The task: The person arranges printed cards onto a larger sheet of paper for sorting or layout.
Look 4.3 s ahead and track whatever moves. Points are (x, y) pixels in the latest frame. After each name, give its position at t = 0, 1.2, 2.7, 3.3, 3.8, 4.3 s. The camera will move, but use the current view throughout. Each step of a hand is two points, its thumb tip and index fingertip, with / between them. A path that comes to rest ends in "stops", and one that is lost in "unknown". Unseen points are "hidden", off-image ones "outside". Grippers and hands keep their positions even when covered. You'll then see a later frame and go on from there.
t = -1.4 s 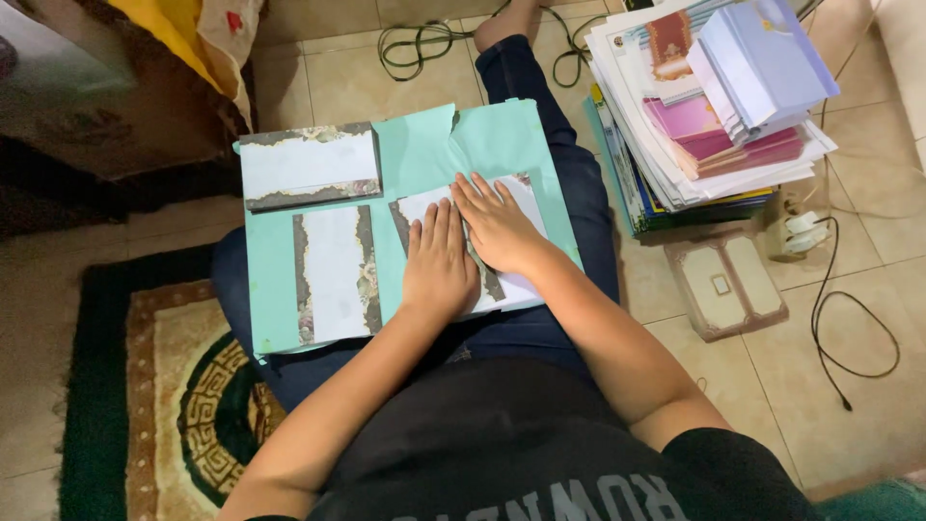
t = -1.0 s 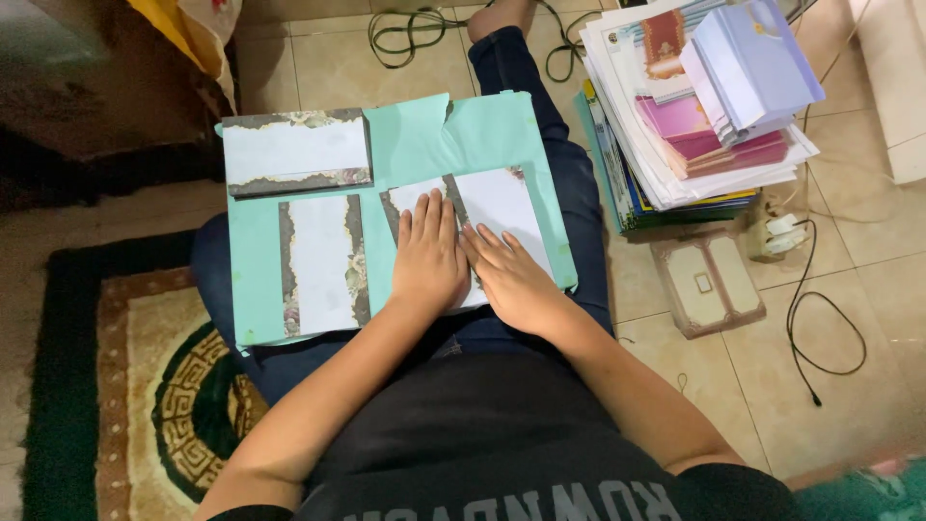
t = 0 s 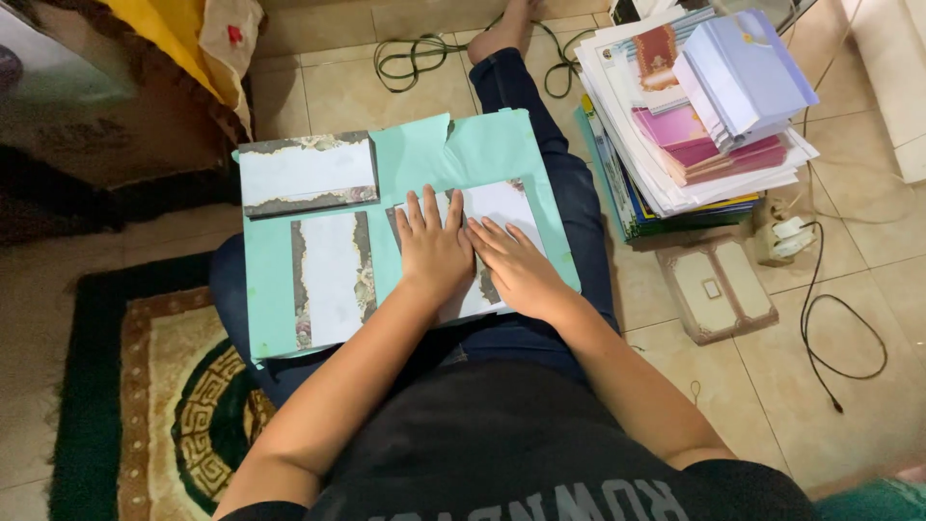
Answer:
left hand: (462, 235)/(454, 197) (461, 256)/(446, 213) (452, 301)/(453, 265) (395, 312)/(372, 269) (381, 343)/(363, 278) (489, 339)/(489, 267)
right hand: (494, 265)/(464, 234) (477, 239)/(448, 206) (491, 251)/(466, 220) (491, 251)/(467, 221) (492, 251)/(467, 222) (494, 249)/(472, 216)

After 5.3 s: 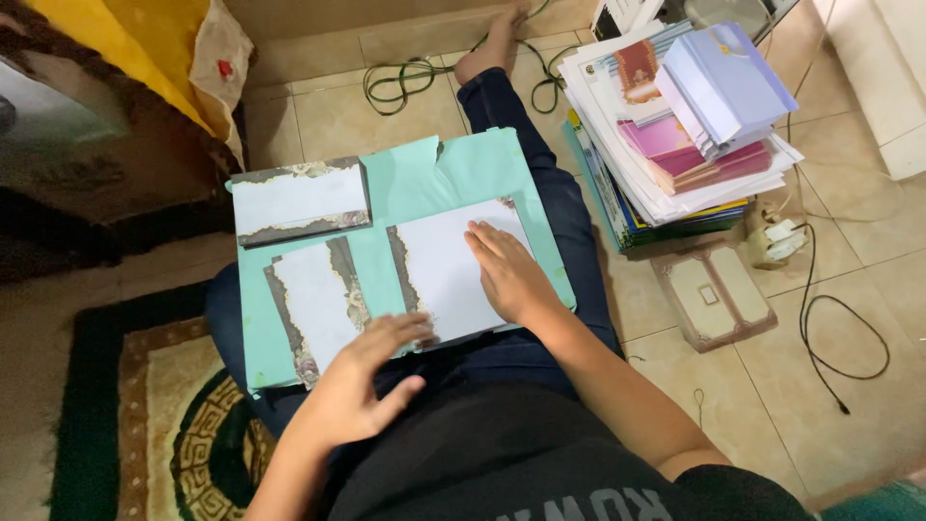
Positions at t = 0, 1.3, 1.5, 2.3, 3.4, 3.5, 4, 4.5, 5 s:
white card with dark floral border: (460, 272) (460, 272) (460, 269) (450, 271) (439, 275) stops
left hand: (426, 384)/(428, 336) (476, 284)/(470, 254) (475, 285)/(470, 254) (433, 263)/(423, 228) (454, 253)/(452, 217) (456, 250)/(454, 214) (458, 262)/(447, 229) stops
right hand: (483, 263)/(465, 236) (512, 253)/(506, 226) (516, 253)/(523, 226) (475, 276)/(464, 257) (482, 284)/(459, 245) (484, 288)/(460, 249) (474, 265)/(452, 229) (475, 261)/(452, 227) (481, 280)/(460, 242)

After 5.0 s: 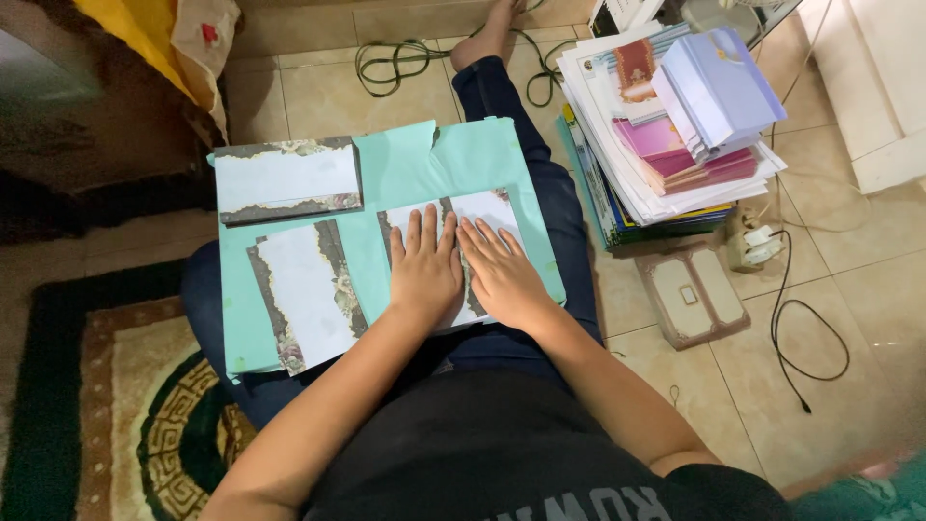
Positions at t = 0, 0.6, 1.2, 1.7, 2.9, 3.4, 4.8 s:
right hand: (476, 272)/(457, 232) (474, 262)/(451, 222) (471, 250)/(447, 213) (479, 276)/(461, 235) (482, 284)/(460, 244) (472, 258)/(453, 218) (473, 266)/(446, 228)

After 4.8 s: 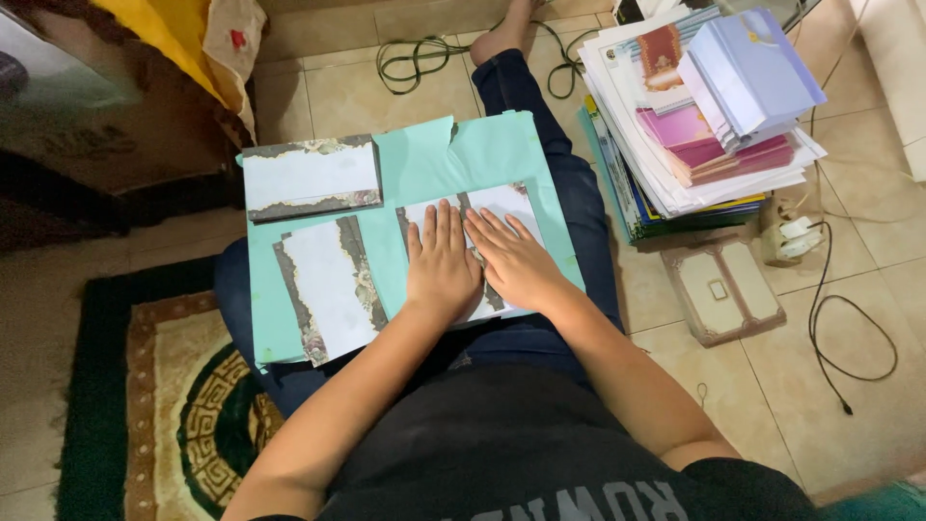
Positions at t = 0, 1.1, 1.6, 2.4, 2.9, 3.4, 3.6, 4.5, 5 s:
right hand: (490, 262)/(463, 224) (487, 248)/(465, 210) (496, 280)/(472, 243) (495, 273)/(470, 236) (496, 274)/(468, 233) (489, 258)/(463, 222) (494, 275)/(467, 237) (492, 265)/(467, 225) (495, 276)/(476, 238)

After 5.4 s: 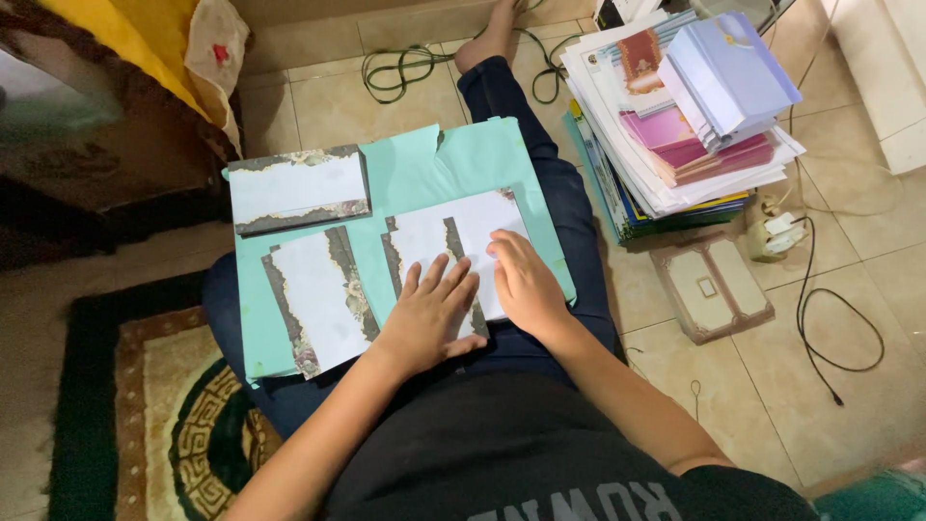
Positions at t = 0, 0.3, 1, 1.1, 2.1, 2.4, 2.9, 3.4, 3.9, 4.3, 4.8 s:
white card with dark floral border: (434, 282) (429, 279) (309, 300) stops
white card with dark floral border: hidden hidden (461, 265) (461, 265) (461, 253) (451, 263) (466, 257) (438, 264) stops
left hand: (481, 344)/(476, 276) (422, 339)/(463, 298) (391, 342)/(396, 302) (434, 311)/(450, 280) (475, 272)/(476, 252) (465, 256)/(470, 240) (464, 267)/(464, 246) (417, 251)/(406, 212) (462, 249)/(463, 214) (453, 253)/(447, 213) (450, 253)/(442, 212)
right hand: (499, 263)/(490, 255) (494, 265)/(490, 255) (488, 270)/(488, 254) (486, 269)/(488, 254) (521, 246)/(514, 233) (503, 263)/(480, 258) (544, 243)/(525, 225) (475, 292)/(464, 251) (489, 301)/(468, 265) (482, 269)/(454, 232) (474, 250)/(447, 214)

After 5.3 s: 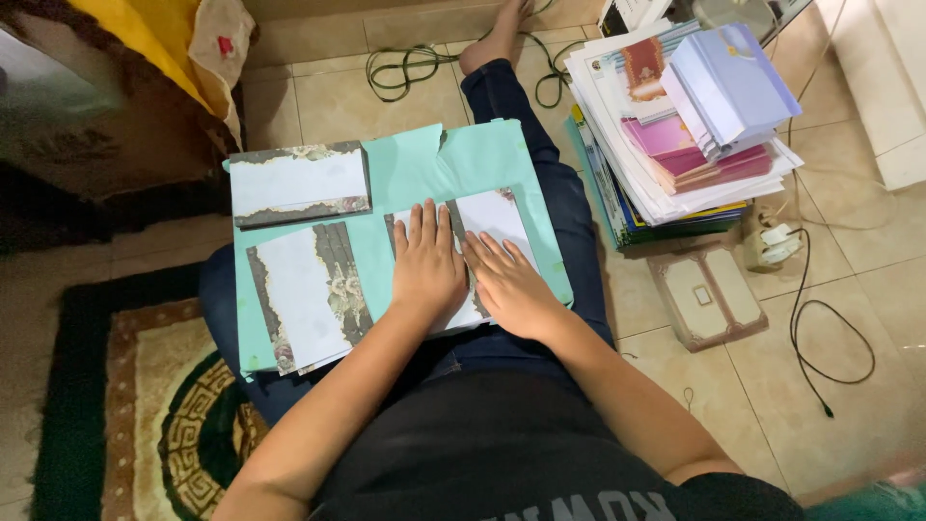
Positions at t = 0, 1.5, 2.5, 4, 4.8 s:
right hand: (480, 282)/(461, 246) (476, 259)/(453, 224) (488, 281)/(458, 244) stops

